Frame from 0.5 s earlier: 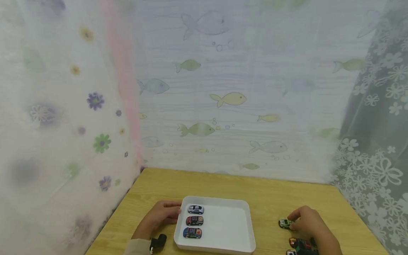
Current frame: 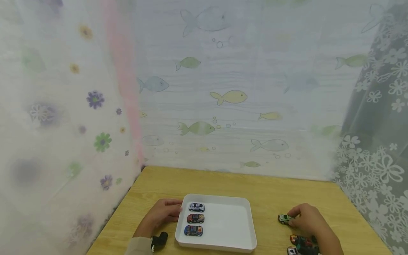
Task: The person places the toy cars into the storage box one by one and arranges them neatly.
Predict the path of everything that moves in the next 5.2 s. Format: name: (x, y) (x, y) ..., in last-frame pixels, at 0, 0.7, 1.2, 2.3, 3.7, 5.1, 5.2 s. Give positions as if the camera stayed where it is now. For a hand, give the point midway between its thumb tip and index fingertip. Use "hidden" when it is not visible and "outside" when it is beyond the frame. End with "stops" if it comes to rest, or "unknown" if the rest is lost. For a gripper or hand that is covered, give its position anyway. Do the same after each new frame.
green toy car: (286, 220) (271, 213) (260, 208) (235, 204) (218, 209) (221, 210) (221, 210)
right hand: (285, 220) (270, 214) (259, 209) (235, 204) (218, 209) (242, 206) (248, 207)

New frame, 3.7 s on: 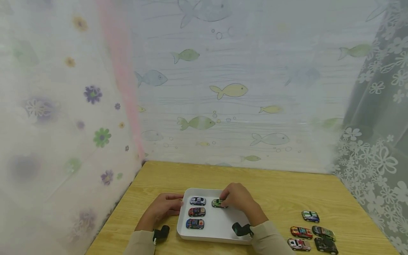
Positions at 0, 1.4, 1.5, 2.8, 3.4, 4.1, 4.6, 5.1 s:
red and orange toy car: (302, 232) (302, 232) (302, 232) (302, 233) (303, 233) (288, 222) (256, 211) (236, 210)
right hand: (219, 203) (243, 200) (249, 201) (299, 226) (300, 231) (287, 222) (255, 211) (235, 209)

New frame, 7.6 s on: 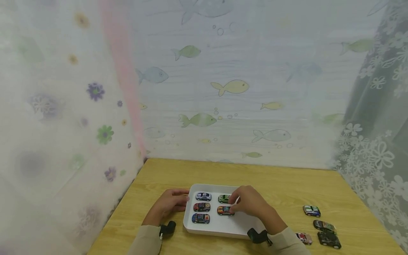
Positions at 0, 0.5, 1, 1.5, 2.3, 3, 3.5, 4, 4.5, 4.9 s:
white and red toy car: (303, 239) (303, 239) (303, 239) (303, 239) (300, 238) (297, 236) (289, 227) (276, 219) (260, 214) (247, 209)
right hand: (228, 208) (248, 208) (272, 216) (289, 224) (298, 237) (295, 237) (286, 228) (273, 220) (258, 215) (246, 210)

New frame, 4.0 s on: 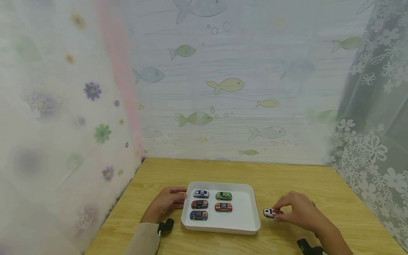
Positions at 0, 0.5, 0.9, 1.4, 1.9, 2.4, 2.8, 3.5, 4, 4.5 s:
white and red toy car: (272, 213) (257, 209) (244, 204) (233, 208) (225, 212) (222, 218) stops
right hand: (270, 215) (255, 210) (243, 206) (233, 208) (226, 212) (222, 219) (222, 220) (228, 211) (256, 200) (283, 196)

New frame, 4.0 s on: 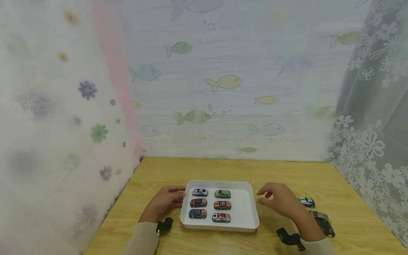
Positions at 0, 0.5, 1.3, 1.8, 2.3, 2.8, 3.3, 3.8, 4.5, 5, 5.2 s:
blue, white and green toy car: (307, 202) (306, 202) (306, 202) (301, 201) (293, 200) (284, 200) (278, 199) (273, 199) (268, 191) (254, 186) (248, 186)
right hand: (255, 198) (281, 193) (307, 200) (301, 200) (293, 199) (284, 197) (279, 197) (273, 196) (266, 191) (252, 187) (247, 187)

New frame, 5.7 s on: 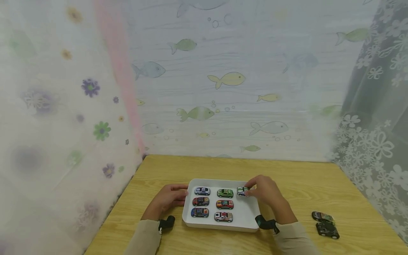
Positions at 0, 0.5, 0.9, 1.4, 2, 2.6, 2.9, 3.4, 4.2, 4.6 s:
dark gray toy car with green markings: (323, 217) (323, 217) (323, 217) (323, 217) (323, 217) (323, 217) (323, 217) (323, 217) (317, 212) (306, 203)
right hand: (243, 191) (243, 193) (243, 193) (245, 189) (275, 193) (306, 205) (315, 209) (316, 214) (310, 209) (301, 201)

